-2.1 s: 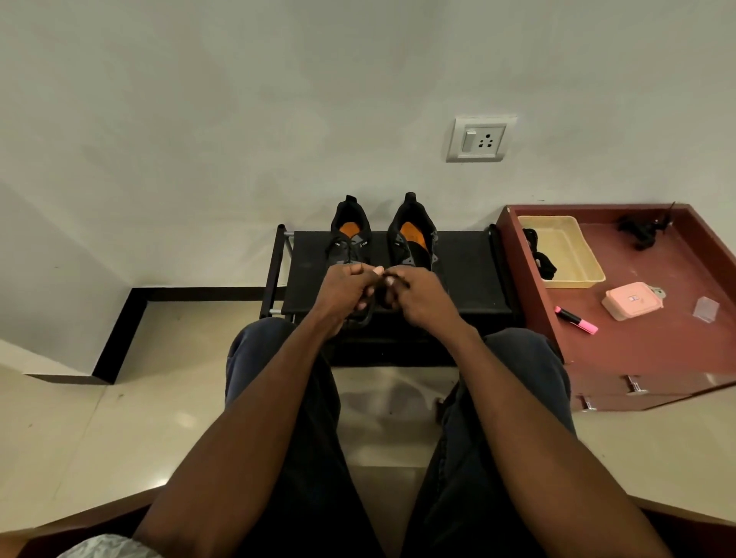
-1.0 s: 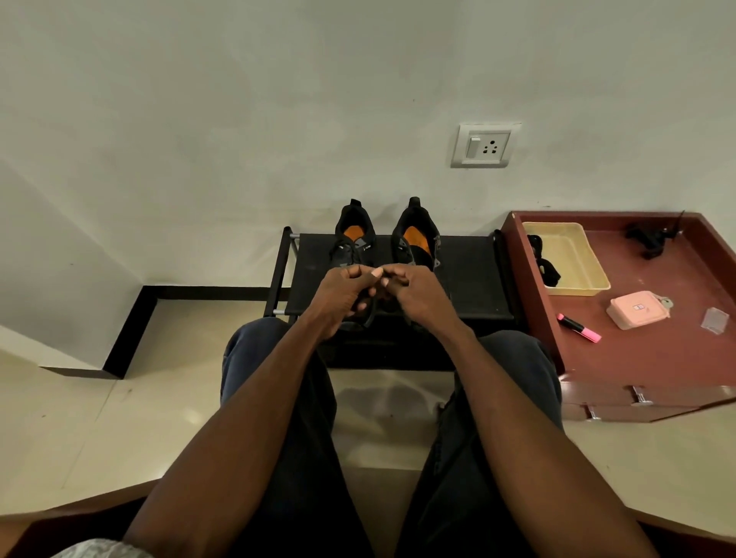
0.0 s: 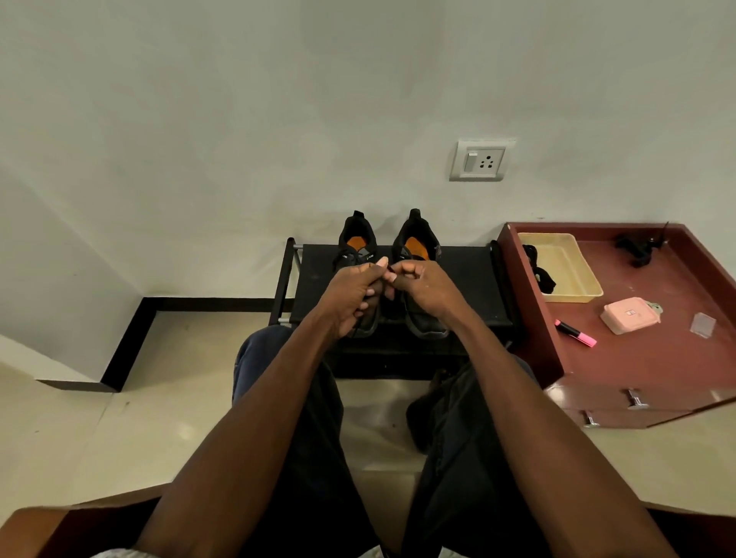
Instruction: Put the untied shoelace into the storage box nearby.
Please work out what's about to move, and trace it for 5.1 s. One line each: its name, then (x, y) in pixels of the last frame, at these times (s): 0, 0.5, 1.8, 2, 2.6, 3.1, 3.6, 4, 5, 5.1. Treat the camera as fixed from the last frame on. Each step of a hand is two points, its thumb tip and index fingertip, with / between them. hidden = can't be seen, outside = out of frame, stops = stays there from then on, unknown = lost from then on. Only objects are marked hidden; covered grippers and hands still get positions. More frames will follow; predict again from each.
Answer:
black shoelace: (383, 280) (395, 276) (389, 244) (381, 238) (376, 232) (386, 243) (382, 242) (391, 263) (386, 253) (389, 251)
left hand: (385, 261)/(389, 281) (390, 261)/(394, 283) (379, 220)/(400, 264) (362, 200)/(393, 245) (356, 185)/(394, 228) (359, 200)/(401, 251) (354, 193)/(400, 250) (374, 216)/(410, 280) (403, 262)/(412, 270) (406, 261)/(420, 270)
right hand: (389, 275)/(386, 285) (402, 266)/(394, 273) (401, 209)/(396, 227) (395, 261)/(386, 269) (387, 284)/(391, 296) (393, 284)/(390, 295) (393, 266)/(390, 277) (416, 207)/(411, 224) (401, 267)/(396, 241) (414, 265)/(384, 250)

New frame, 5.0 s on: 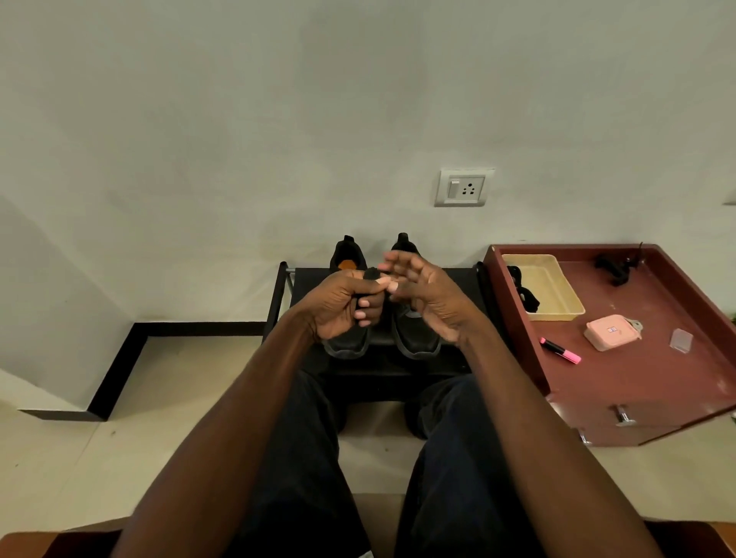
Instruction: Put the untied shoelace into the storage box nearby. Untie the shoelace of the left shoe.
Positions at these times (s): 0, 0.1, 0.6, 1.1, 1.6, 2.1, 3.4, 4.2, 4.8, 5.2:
black shoelace: (371, 276) (374, 274) (370, 290) (376, 290) (392, 295) (443, 278) (534, 269) stops
left hand: (387, 284)/(396, 291) (390, 283)/(404, 291) (392, 295)/(395, 300) (383, 278)/(380, 277) (392, 285)/(388, 281) (444, 270)/(444, 270) (508, 261)/(511, 260) (372, 277)/(377, 279) (339, 302)/(333, 301) (330, 298)/(332, 303)
right hand: (386, 289)/(382, 264) (398, 286)/(370, 272) (381, 298)/(368, 277) (387, 287)/(381, 276) (391, 288)/(384, 281) (450, 277)/(448, 273) (542, 266)/(533, 260) (420, 276)/(413, 281) (361, 302)/(367, 291) (368, 298)/(368, 301)

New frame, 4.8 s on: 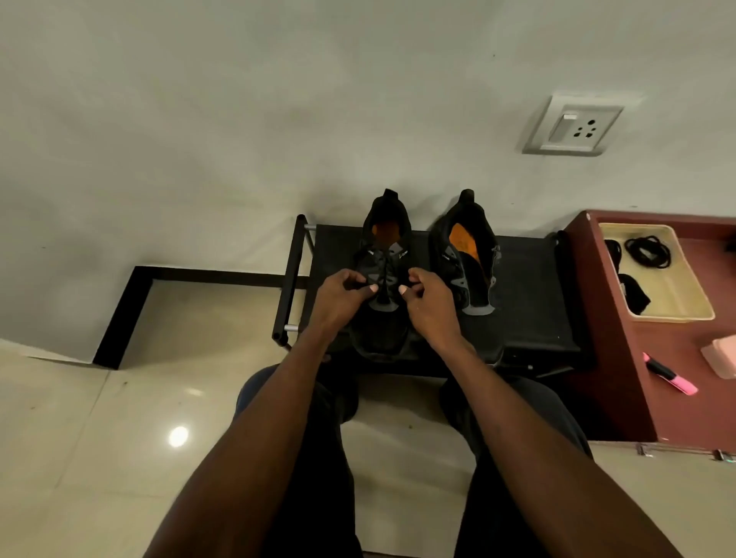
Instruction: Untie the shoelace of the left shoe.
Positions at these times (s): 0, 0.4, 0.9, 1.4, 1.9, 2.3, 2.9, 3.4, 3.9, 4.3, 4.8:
black shoelace: (386, 280) (386, 273) (382, 262) (380, 268) (347, 273) (377, 261) (386, 268) stops
left hand: (375, 285)/(366, 282) (362, 279)/(365, 286) (341, 252)/(345, 252) (373, 263)/(377, 274) (337, 251)/(338, 272) (396, 313)/(416, 320) (366, 260)/(368, 254) (319, 231)/(320, 225) (312, 256)/(307, 238) (366, 271)/(366, 276) (382, 254)/(383, 241)
right hand: (403, 286)/(411, 269) (413, 281)/(413, 287) (434, 277)/(427, 269) (374, 305)/(404, 269) (374, 303)/(400, 273) (382, 268)/(397, 290) (412, 260)/(412, 271) (422, 258)/(426, 267) (424, 308)/(442, 323) (453, 310)/(455, 312) (399, 251)/(392, 243)

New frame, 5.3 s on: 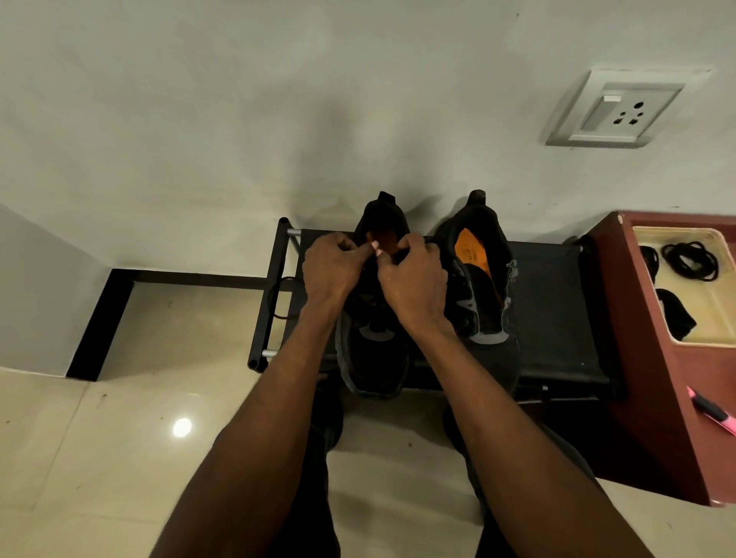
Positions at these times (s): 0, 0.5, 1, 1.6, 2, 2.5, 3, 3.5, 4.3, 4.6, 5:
black shoelace: (373, 288) (377, 288) (379, 280) (378, 287) (379, 281) (380, 279) (379, 282) (381, 348) (381, 292) (383, 293) (389, 295)
left hand: (373, 241)/(361, 254) (370, 247)/(352, 264) (359, 248)/(354, 258) (376, 275)/(380, 265) (358, 258)/(361, 258) (355, 253)/(352, 237) (334, 225)/(354, 242) (362, 389)/(318, 430) (378, 250)/(358, 265) (364, 257)/(356, 271) (378, 245)/(372, 238)
right hand: (379, 249)/(402, 242) (392, 256)/(404, 279) (407, 256)/(405, 274) (383, 285)/(386, 270) (407, 266)/(402, 267) (412, 257)/(409, 249) (419, 247)/(410, 266) (433, 380)/(482, 425) (386, 254)/(405, 271) (407, 265)/(413, 275) (409, 263)/(416, 288)

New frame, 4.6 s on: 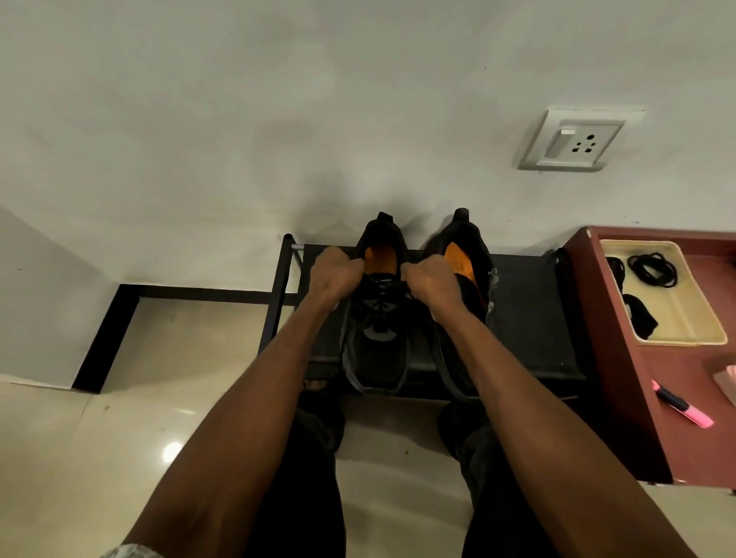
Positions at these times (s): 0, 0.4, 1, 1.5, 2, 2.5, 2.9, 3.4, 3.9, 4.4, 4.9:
black shoelace: (379, 299) (384, 300) (376, 290) (386, 289) (387, 292) (343, 268) (374, 293) (384, 299) (393, 289) (377, 291) (377, 291)
left hand: (361, 267)/(355, 279) (375, 255)/(369, 249) (345, 266)/(347, 259) (379, 257)/(384, 257) (386, 263)/(389, 254) (272, 241)/(246, 241) (365, 255)/(356, 272) (384, 253)/(371, 271) (364, 256)/(359, 271) (369, 258)/(363, 273) (371, 256)/(363, 272)
right hand: (401, 273)/(406, 282) (402, 271)/(409, 293) (403, 266)/(410, 282) (403, 266)/(411, 282) (403, 266)/(411, 284) (404, 266)/(414, 282) (395, 265)/(402, 283) (396, 263)/(403, 252) (432, 253)/(427, 251) (395, 282)/(391, 272) (401, 284)/(390, 257)

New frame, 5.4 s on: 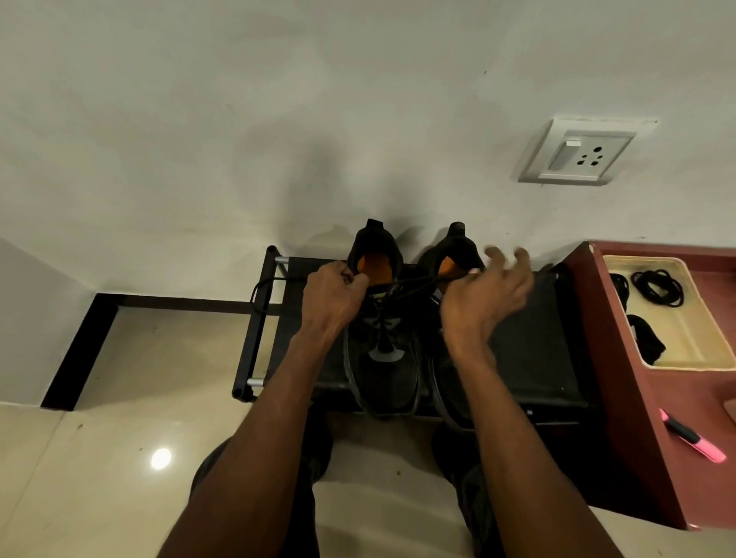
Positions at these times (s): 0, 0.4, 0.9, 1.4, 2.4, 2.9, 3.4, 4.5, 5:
black shoelace: (397, 295) (384, 300) (378, 315) (381, 316) (368, 318) (380, 312) (403, 295) (375, 323) (381, 322)
left hand: (360, 276)/(352, 291) (361, 275)/(353, 288) (371, 272)/(355, 286) (350, 284)/(347, 296) (359, 277)/(351, 289) (359, 277)/(353, 288) (359, 277)/(353, 288) (372, 282)/(357, 292) (363, 283)/(364, 266)
right hand: (475, 278)/(484, 251) (407, 275)/(400, 273) (397, 272)/(407, 270) (408, 286)/(419, 265) (383, 315)/(375, 302) (408, 295)/(399, 260) (492, 273)/(494, 260) (387, 281)/(404, 258) (405, 281)/(398, 280)

